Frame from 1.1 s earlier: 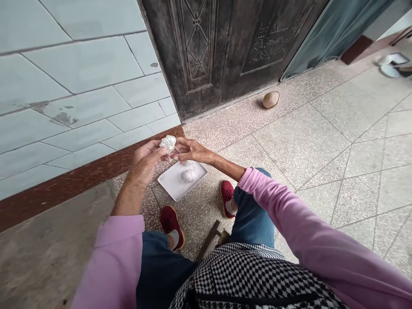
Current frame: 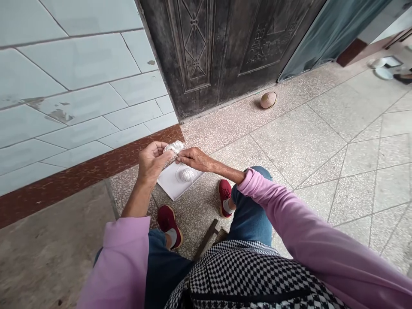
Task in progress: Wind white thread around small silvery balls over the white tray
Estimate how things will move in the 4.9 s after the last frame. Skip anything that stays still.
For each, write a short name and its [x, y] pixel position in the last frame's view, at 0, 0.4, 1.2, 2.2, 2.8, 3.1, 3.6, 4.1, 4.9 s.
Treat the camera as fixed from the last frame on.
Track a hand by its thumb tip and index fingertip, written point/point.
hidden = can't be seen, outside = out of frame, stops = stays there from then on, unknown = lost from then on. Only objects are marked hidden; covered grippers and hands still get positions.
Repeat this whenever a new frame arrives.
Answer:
white thread bundle: [175, 149] [191, 156] [181, 143] [183, 158] [171, 148] [177, 156] [183, 148] [171, 146] [187, 154]
left hand: [174, 152]/[167, 148] [188, 161]/[184, 155] [185, 149]/[180, 142] [187, 162]/[181, 157] [174, 152]/[163, 148] [178, 158]/[170, 157] [184, 152]/[178, 148] [175, 149]/[170, 145] [185, 159]/[184, 147]
right hand: [176, 160]/[181, 167] [181, 144]/[191, 150] [168, 148]/[185, 153] [174, 146]/[187, 152] [163, 162]/[178, 166] [171, 149]/[181, 154] [175, 153]/[189, 154] [172, 163]/[179, 168] [175, 154]/[190, 157]

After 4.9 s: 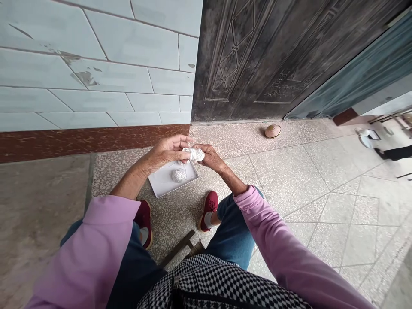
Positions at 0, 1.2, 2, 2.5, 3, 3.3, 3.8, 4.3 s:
white thread bundle: [194, 154] [191, 149] [184, 146] [180, 145] [181, 146] [182, 146] [180, 145] [193, 155]
left hand: [192, 158]/[194, 146] [188, 154]/[184, 145] unknown
right hand: [182, 151]/[194, 158] [178, 141]/[191, 146] [180, 156]/[192, 158] [182, 150]/[190, 158] [184, 142]/[195, 153] [178, 144]/[189, 156] [179, 153]/[187, 159] [183, 139]/[199, 148]

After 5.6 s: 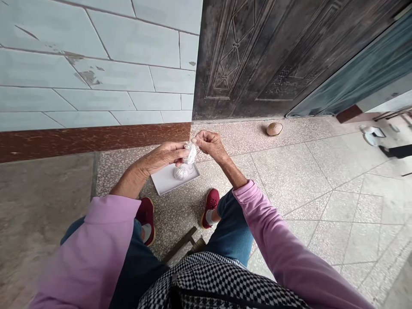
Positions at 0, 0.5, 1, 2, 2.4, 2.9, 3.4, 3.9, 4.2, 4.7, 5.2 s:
white thread bundle: [191, 153] [194, 158] [194, 153] [180, 137] [190, 147] [183, 135] [190, 147] [187, 138] [194, 146] [192, 143] [183, 137]
silvery white thread ball: [182, 172] [182, 172] [182, 172] [182, 172] [163, 173] [161, 173] [166, 181] [169, 182] stops
left hand: [195, 155]/[188, 159] [198, 160]/[191, 160] [201, 158]/[194, 155] [185, 139]/[178, 132] [194, 149]/[193, 142] [186, 139]/[176, 134] [191, 149]/[185, 145] [190, 141]/[185, 134] [197, 144]/[195, 139] [194, 143]/[189, 140] [190, 142]/[181, 136]
right hand: [183, 136]/[200, 144] [182, 139]/[201, 146] [180, 136]/[201, 145] [171, 149]/[180, 160] [184, 135]/[201, 145] [180, 140]/[189, 152] [183, 129]/[197, 143] [174, 149]/[188, 159] [189, 131]/[202, 142] [187, 128]/[200, 141] [177, 140]/[189, 150]

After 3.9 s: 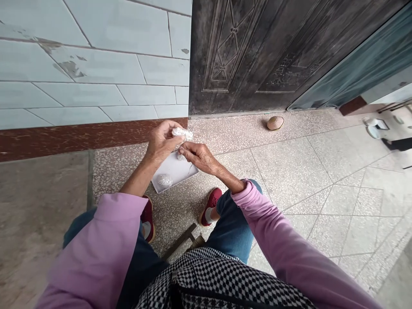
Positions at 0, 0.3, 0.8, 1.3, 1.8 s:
white thread bundle: [182, 134] [190, 143] [188, 139] [177, 133] [189, 142]
left hand: [186, 137]/[180, 130] [193, 141]/[191, 135] [189, 139]/[185, 136] [185, 139]/[176, 132] [193, 139]/[188, 139]
right hand: [169, 147]/[184, 156] [184, 126]/[199, 138] [181, 123]/[197, 137] [171, 137]/[185, 147] [181, 126]/[198, 138]

